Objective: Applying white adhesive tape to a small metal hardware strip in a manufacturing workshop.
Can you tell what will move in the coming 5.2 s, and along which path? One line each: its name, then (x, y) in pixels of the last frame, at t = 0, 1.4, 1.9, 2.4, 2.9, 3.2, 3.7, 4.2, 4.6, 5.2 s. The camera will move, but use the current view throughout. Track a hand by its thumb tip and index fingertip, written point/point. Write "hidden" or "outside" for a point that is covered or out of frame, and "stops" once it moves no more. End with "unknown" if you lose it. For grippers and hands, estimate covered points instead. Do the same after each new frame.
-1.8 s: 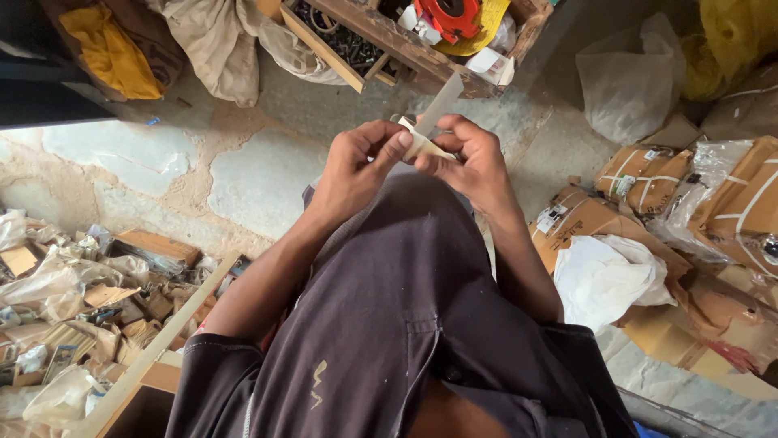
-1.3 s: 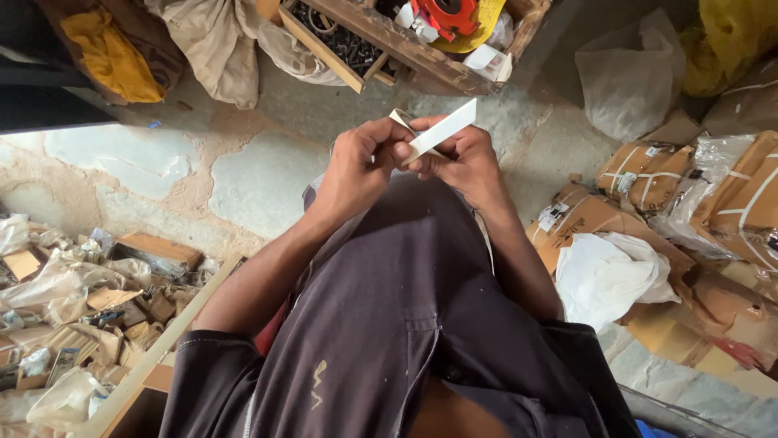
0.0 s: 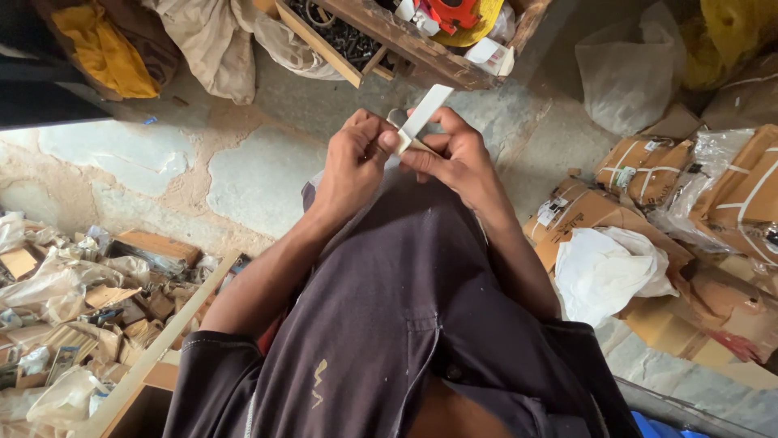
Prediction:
flat metal blade strip: (422, 116) (417, 92) (425, 101) (435, 115) (432, 120) (420, 98) (435, 106) (408, 131) (398, 101) (410, 107)
left hand: (396, 133)/(393, 141) (393, 135)/(401, 130) (400, 141)/(410, 115) (404, 147)/(409, 125) (405, 135)/(404, 118) (392, 129)/(389, 124) (402, 134)/(408, 130) (404, 149)/(398, 138) (382, 140)/(379, 134) (389, 139)/(393, 136)
right hand: (404, 152)/(408, 117) (420, 151)/(419, 115) (418, 145)/(414, 130) (418, 144)/(415, 122) (409, 134)/(411, 117) (408, 149)/(404, 124) (413, 146)/(416, 129) (403, 149)/(414, 130) (396, 163)/(402, 124) (404, 146)/(407, 121)

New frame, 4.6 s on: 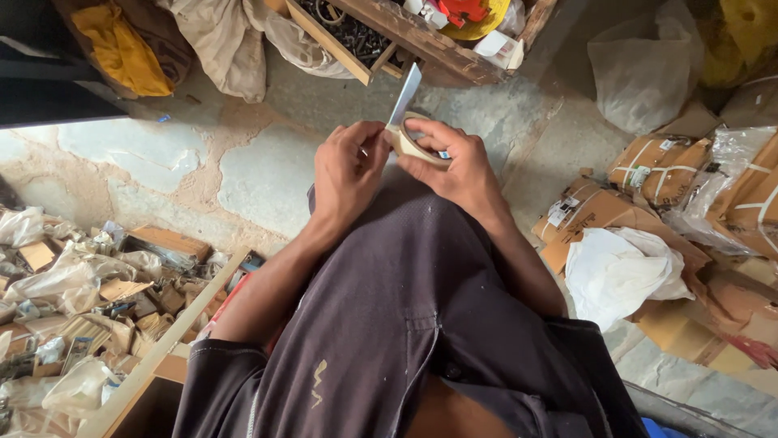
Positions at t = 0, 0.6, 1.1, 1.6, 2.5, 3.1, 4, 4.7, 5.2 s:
flat metal blade strip: (404, 99) (416, 105) (427, 96) (416, 109) (402, 138) (417, 102) (411, 92) (397, 96) (394, 100)
roll of white masking tape: (423, 140) (419, 126) (423, 125) (418, 128) (418, 115) (417, 126) (413, 123) (416, 137) (416, 147)
left hand: (387, 138)/(385, 131) (395, 137)/(399, 133) (397, 127)/(396, 122) (390, 133)/(393, 133) (394, 138)/(402, 129) (394, 130)/(399, 128) (395, 130)/(403, 122) (386, 136)/(392, 129) (395, 140)/(394, 134)
right hand: (401, 160)/(408, 121) (409, 143)/(413, 118) (409, 133)/(409, 118) (404, 146)/(410, 121) (400, 138)/(412, 108) (404, 134)/(419, 104) (411, 132)/(409, 110) (411, 152)/(416, 119) (414, 164)/(421, 120)

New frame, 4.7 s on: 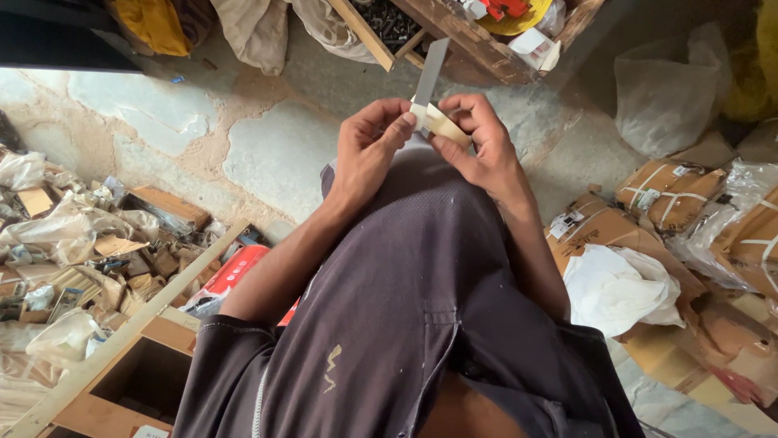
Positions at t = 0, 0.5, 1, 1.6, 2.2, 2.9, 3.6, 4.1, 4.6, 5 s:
flat metal blade strip: (428, 79) (424, 83) (289, 31) (390, 55) (341, 80) (368, 105) (345, 66) (372, 70) (384, 78) (389, 82)
roll of white masking tape: (441, 124) (439, 134) (468, 136) (448, 138) (428, 131) (431, 131) (408, 175) (406, 185) (409, 193) (416, 197)
left hand: (411, 119)/(417, 113) (419, 124)/(418, 119) (294, 61)/(295, 57) (382, 114)/(384, 96) (355, 126)/(332, 109) (354, 126)/(342, 103) (349, 113)/(351, 103) (363, 117)/(361, 113) (372, 120)/(369, 118) (375, 125)/(372, 123)
right hand: (433, 139)/(443, 106) (435, 152)/(448, 108) (483, 170)/(507, 121) (467, 171)/(493, 120) (447, 154)/(468, 107) (444, 146)/(457, 113) (446, 207)/(445, 142) (440, 182)/(438, 166) (438, 179)/(445, 174) (457, 181)/(464, 173)

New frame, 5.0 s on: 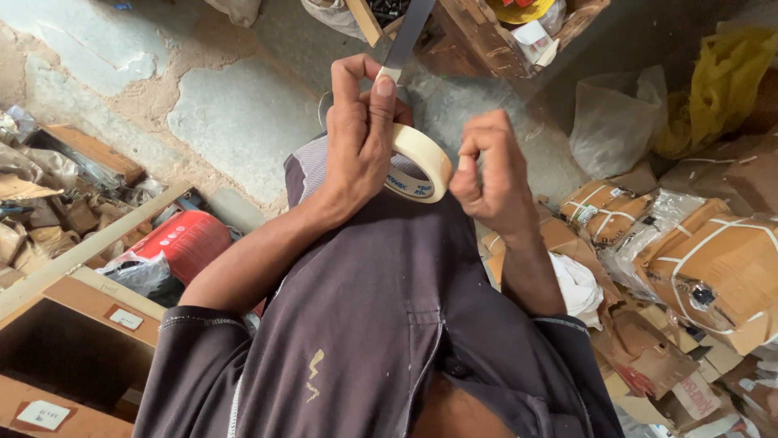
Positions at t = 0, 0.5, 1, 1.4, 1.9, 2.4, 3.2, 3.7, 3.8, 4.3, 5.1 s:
flat metal blade strip: (407, 34) (420, 45) (415, 44) (401, 39) (406, 35) (389, 21) (436, 11) (448, 38) (451, 37) (459, 29) (471, 26)
roll of white masking tape: (415, 164) (417, 170) (411, 175) (413, 165) (413, 163) (409, 145) (430, 120) (422, 86) (423, 89) (428, 81) (423, 67)
left hand: (385, 79)/(379, 78) (393, 87)/(386, 84) (390, 87)/(381, 80) (381, 80)/(378, 80) (386, 74)/(383, 74) (374, 58)/(377, 62) (390, 38)/(391, 36) (410, 75)/(411, 47) (411, 76)/(411, 47) (417, 74)/(422, 41) (416, 96)/(428, 43)
right hand: (458, 154)/(467, 147) (453, 162)/(459, 157) (441, 169)/(452, 159) (462, 177)/(473, 145) (446, 159)/(454, 160) (437, 174)/(460, 154) (459, 119)/(468, 121) (442, 78)/(450, 81) (450, 79)/(452, 80) (454, 60)/(459, 63) (438, 57)/(467, 59)

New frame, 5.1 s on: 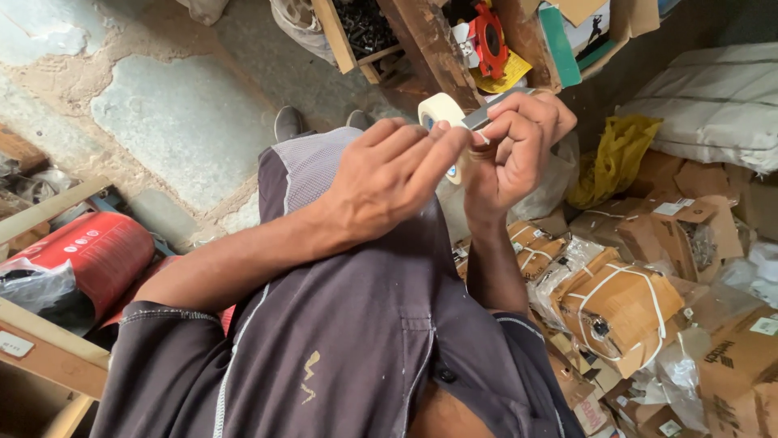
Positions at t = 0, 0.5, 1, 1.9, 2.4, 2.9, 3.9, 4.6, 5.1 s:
flat metal blade strip: (492, 109) (491, 115) (502, 145) (509, 185) (500, 188) (499, 189) (473, 115) (481, 142) (480, 140)
roll of white masking tape: (445, 134) (439, 139) (456, 159) (488, 177) (467, 183) (484, 162) (447, 138) (436, 119) (463, 119)
left hand: (433, 156)/(457, 118) (424, 173)/(449, 171) (438, 179)/(431, 184) (470, 189)/(460, 200) (450, 194)/(493, 157) (485, 194)/(494, 175) (444, 128)/(445, 131) (449, 149)/(446, 135) (449, 156)/(445, 137)
right hand: (458, 127)/(483, 134) (450, 119)/(476, 123) (480, 100)/(529, 24) (510, 195)/(502, 186) (498, 193)/(505, 193) (494, 188)/(507, 188) (447, 155)/(502, 111) (438, 160)/(483, 89) (447, 152)/(513, 98)

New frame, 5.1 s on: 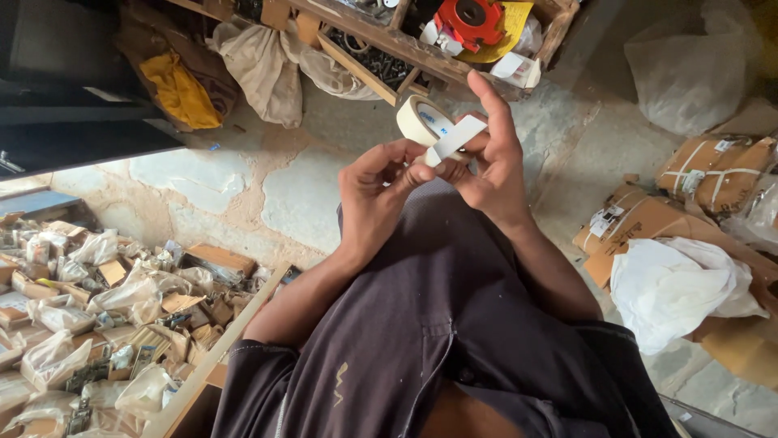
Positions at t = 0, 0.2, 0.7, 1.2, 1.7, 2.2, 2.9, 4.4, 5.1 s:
flat metal blade strip: (455, 139) (457, 134) (436, 107) (449, 122) (449, 129) (432, 117) (423, 119) (424, 137) (395, 142)
roll of white masking tape: (432, 129) (439, 127) (439, 132) (426, 114) (421, 132) (424, 138) (421, 141) (425, 153) (430, 150)
left hand: (429, 171)/(422, 154) (439, 175)/(426, 138) (407, 147)/(406, 129) (416, 154)/(423, 143) (423, 160)/(421, 176) (426, 162)/(402, 163) (400, 160)/(395, 138) (415, 175)/(419, 191) (403, 170)/(405, 164)
right hand: (427, 167)/(477, 78) (432, 163)/(489, 75) (429, 162)/(480, 82) (432, 150)/(470, 61) (428, 162)/(420, 123) (429, 152)/(420, 128) (409, 159)/(416, 122) (427, 175)/(426, 142) (404, 174)/(420, 141)

